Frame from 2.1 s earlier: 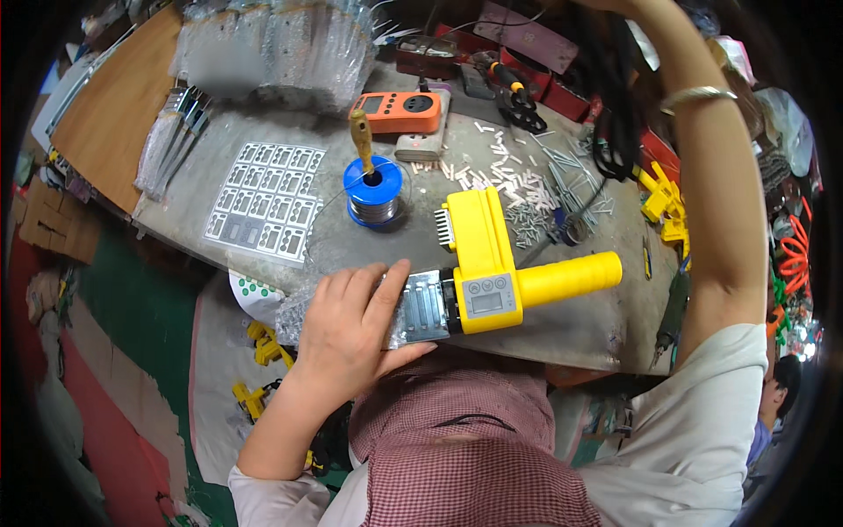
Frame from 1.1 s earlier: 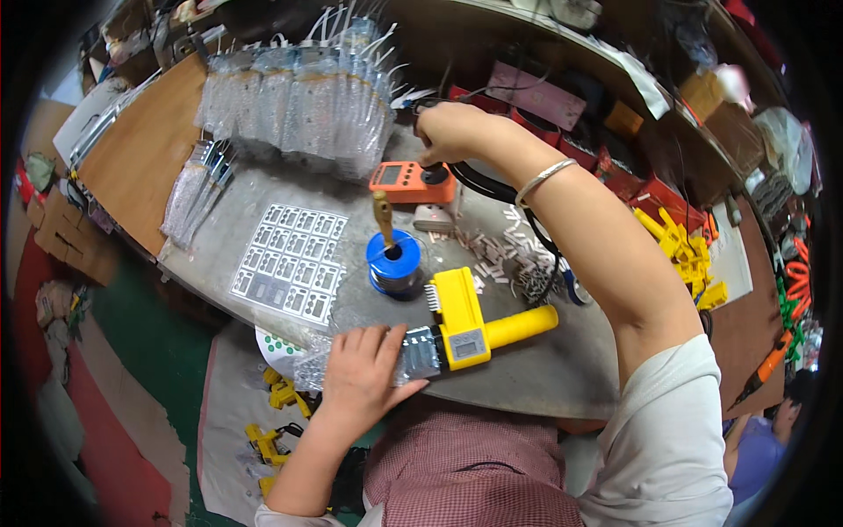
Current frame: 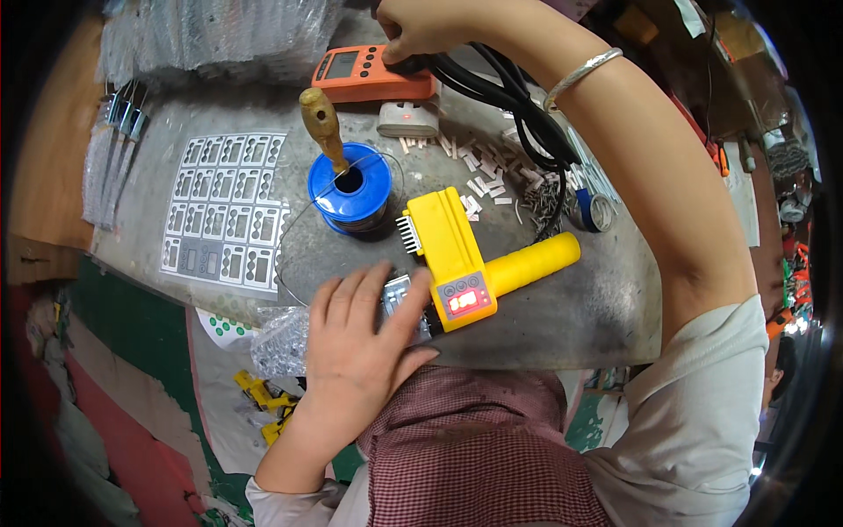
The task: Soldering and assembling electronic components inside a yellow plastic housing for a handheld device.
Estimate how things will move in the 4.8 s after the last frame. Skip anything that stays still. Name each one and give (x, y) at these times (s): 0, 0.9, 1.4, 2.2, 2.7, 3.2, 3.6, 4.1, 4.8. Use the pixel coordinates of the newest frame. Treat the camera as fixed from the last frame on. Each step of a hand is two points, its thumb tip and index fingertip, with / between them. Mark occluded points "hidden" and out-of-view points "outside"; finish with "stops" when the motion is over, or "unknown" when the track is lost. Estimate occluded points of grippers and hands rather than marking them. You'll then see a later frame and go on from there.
left hand: (428, 349)/(409, 270) (439, 343)/(456, 275) (439, 342)/(461, 277) (439, 340)/(465, 282) (445, 343)/(442, 257) (445, 340)/(437, 275) (444, 344)/(437, 273) (442, 341)/(431, 271) (439, 342)/(462, 286)
right hand: (392, 62)/(408, 42) (390, 61)/(400, 36) (389, 62)/(398, 35) (390, 61)/(398, 34) (388, 60)/(397, 36) (379, 46)/(392, 27) (386, 56)/(411, 37) (390, 58)/(408, 36) (393, 64)/(404, 38)

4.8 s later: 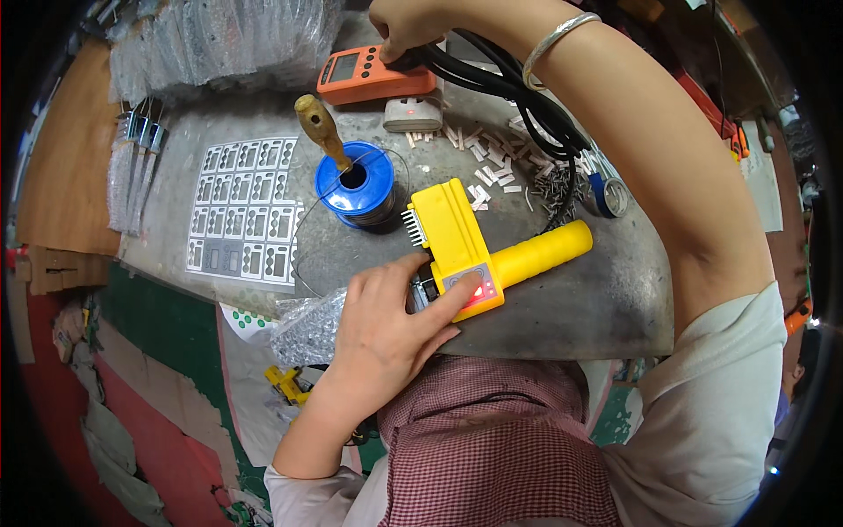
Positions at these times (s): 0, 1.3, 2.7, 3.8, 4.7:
yellow handheld device with metal plate: (453, 277) (455, 287) (269, 280) (313, 287) (578, 308)
black bundled power cord: (516, 92) (524, 90) (510, 106) (614, 99) (713, 277)
left hand: (450, 332)/(468, 276) (450, 336)/(443, 259) (290, 315)/(232, 262) (331, 327)/(278, 268) (396, 297)/(388, 287)
right hand: (393, 63)/(403, 36) (396, 57)/(399, 37) (405, 50)/(411, 37) outside (617, 330)/(618, 268)

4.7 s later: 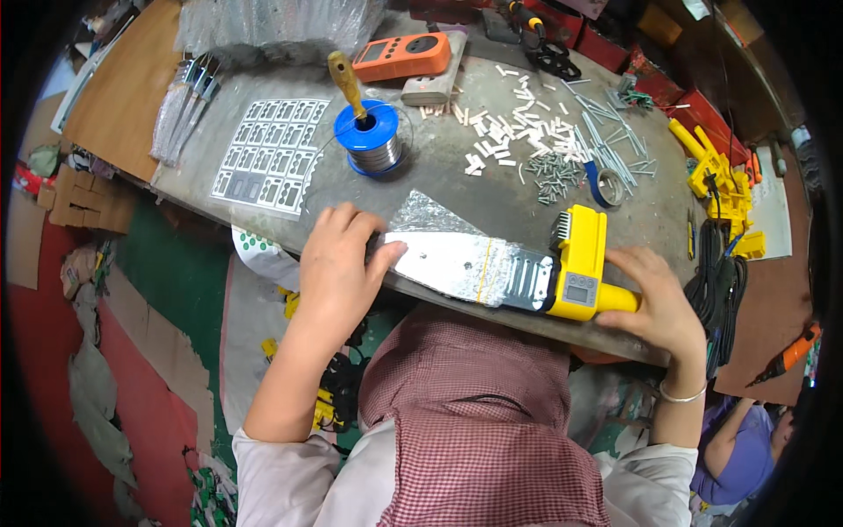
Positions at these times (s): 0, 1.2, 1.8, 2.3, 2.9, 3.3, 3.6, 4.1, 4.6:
yellow handheld device with metal plate: (560, 281) (552, 284) (552, 289) (541, 288) (537, 284) (547, 281) stops
black bundled power cord: (709, 277) (709, 277) (700, 278) (710, 253) stops
dark green electric screwdriver: (722, 292) (722, 292) (722, 292) (722, 292) (722, 292) (728, 297) (728, 313) (710, 307) (672, 274)
green circuit board with heat sink: hidden (564, 287) (553, 295) (544, 293) (541, 293) (552, 293) stops
left hand: (386, 244)/(379, 232) (465, 247)/(460, 224) (518, 301)/(551, 286) (505, 299)/(528, 293) (507, 347)/(511, 300) (514, 355)/(533, 311) (511, 346)/(525, 306) (514, 346)/(525, 306) (521, 352)/(534, 311)
right hand: (603, 319)/(608, 256) (609, 299)/(607, 303) (677, 323)/(689, 298) (662, 272)/(665, 250) (711, 315)/(726, 306) (725, 306)/(734, 292) (784, 358)/(758, 236) (767, 381)/(736, 251) (707, 406)/(673, 278)

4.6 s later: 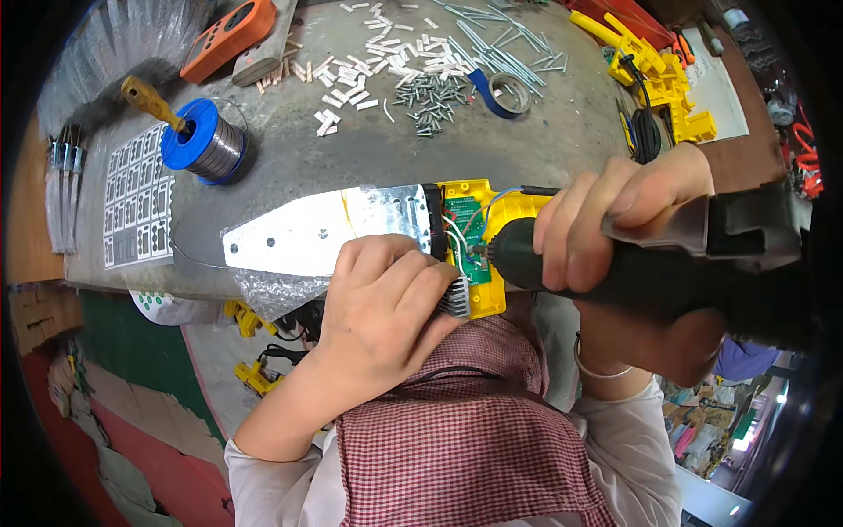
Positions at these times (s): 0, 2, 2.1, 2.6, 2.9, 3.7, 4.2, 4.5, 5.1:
yellow handheld device with metal plate: (456, 229) (437, 229) (448, 227) (441, 228) (466, 216) (472, 233) (469, 225) stops
dark green electric screwdriver: (672, 263) (679, 200) stops
black and orange soldering iron: outside outside outside outside outside outside (610, 118) (584, 127) (562, 125)
green circuit board with heat sink: (468, 240) (453, 242) (460, 242) (475, 213) (483, 203) (495, 217) (492, 213) stops
left hand: (455, 323)/(453, 274) (443, 328)/(417, 286) (447, 329)/(423, 285) (457, 309)/(442, 250) (463, 274)/(463, 227) (470, 251)/(480, 227) (471, 242)/(478, 221) (473, 236)/(478, 221) (479, 241)/(479, 228)
right hand: (718, 401)/(640, 208) (540, 245)/(561, 194) (518, 243)/(524, 188) (531, 144)/(529, 127) (511, 175)/(495, 124) outside (619, 68)/(602, 90) (585, 79)/(575, 106) (553, 78)/(550, 105)

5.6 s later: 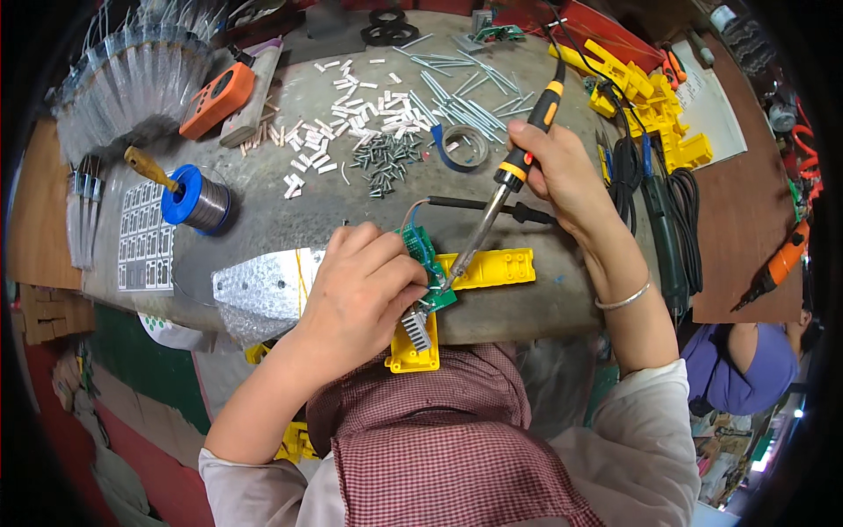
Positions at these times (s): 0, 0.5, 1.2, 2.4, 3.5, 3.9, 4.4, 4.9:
black and orange soldering iron: (511, 174) (510, 173) (533, 170) (510, 185) (522, 167) (520, 166) (522, 166) (514, 181)
left hand: (417, 293)/(413, 284) (416, 294)/(415, 285) (410, 289)/(412, 281) (396, 296)/(406, 286) (404, 269)/(412, 259) (398, 270)/(409, 263) (398, 272)/(407, 263) (384, 271)/(398, 252)
right hand: (510, 120)/(518, 151) (505, 120)/(514, 150) (531, 112)/(535, 149) (502, 131)/(512, 164) (521, 116)/(532, 152) (518, 118)/(529, 152) (520, 115)/(530, 150) (527, 123)/(525, 163)

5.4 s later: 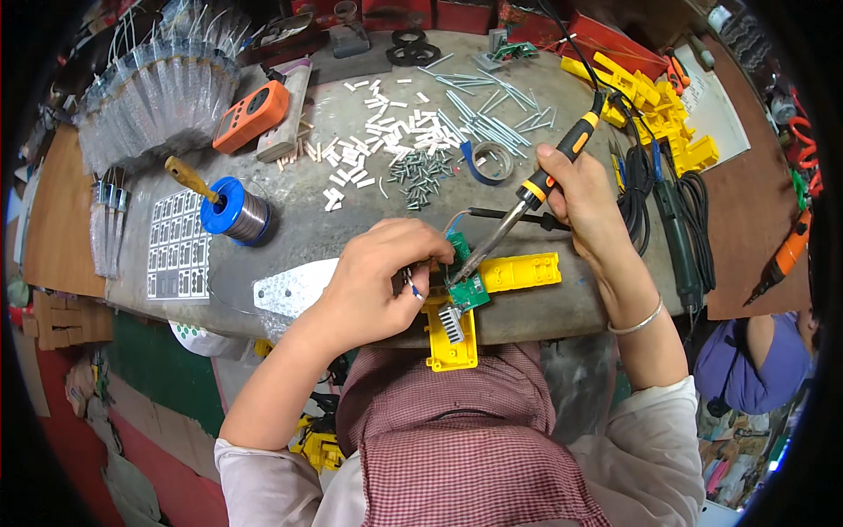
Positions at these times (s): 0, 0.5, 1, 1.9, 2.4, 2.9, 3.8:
dark green electric screwdriver: (678, 242) (678, 242) (678, 242) (678, 242) (668, 240) (732, 236) (726, 308)
black and orange soldering iron: (535, 190) (532, 191) (576, 170) (346, 23) stops
green circuit board with heat sink: (464, 274) (463, 274) (462, 267) (463, 268) (446, 273) (578, 310) (590, 273)
left hand: (418, 275)/(439, 261) (415, 273)/(439, 259) (418, 268)/(440, 242) (395, 236)/(406, 209) (432, 344)/(439, 306) (541, 372)/(552, 331) (571, 326)/(578, 292)
right hand: (544, 136)/(550, 175) (540, 140)/(542, 174) (585, 122)/(587, 149) (429, 33)/(401, 9) (682, 260)/(690, 249) (722, 249)/(710, 228) (776, 335)/(726, 242)

